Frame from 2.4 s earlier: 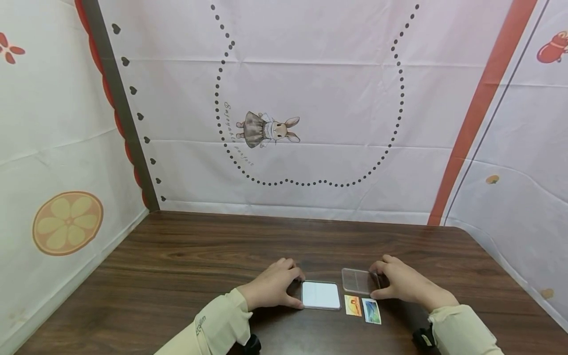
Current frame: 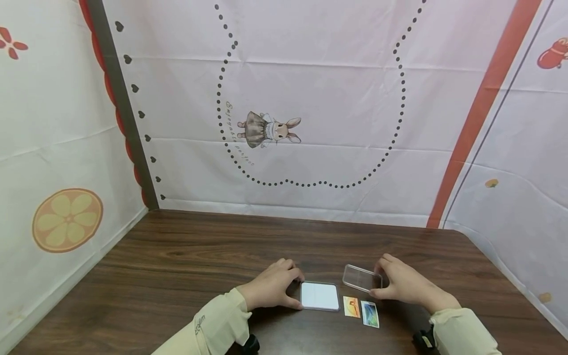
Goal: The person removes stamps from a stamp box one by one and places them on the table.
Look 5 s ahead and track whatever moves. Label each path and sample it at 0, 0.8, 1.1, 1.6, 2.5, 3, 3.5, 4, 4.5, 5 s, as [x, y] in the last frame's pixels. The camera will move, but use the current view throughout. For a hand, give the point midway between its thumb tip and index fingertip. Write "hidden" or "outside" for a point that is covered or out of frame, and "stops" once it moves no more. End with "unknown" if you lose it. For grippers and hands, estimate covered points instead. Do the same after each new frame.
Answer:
clear plastic box lid: [362, 279] [362, 279] [360, 279] [357, 280] [350, 284] [348, 284] [345, 281] [340, 282] [334, 286] [328, 289]
right hand: [369, 288] [369, 287] [367, 287] [364, 288] [358, 291] [355, 291] [353, 289] [348, 288] [341, 291] [335, 294]

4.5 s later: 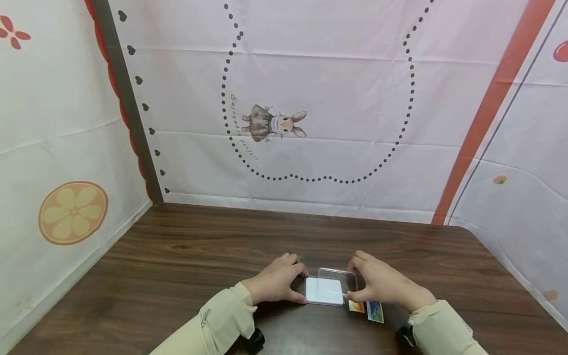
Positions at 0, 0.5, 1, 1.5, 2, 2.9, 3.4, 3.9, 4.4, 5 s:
clear plastic box lid: [338, 282] [332, 286] [330, 287] [327, 289] stops
right hand: [345, 287] [339, 290] [338, 292] [335, 293] [334, 294] stops

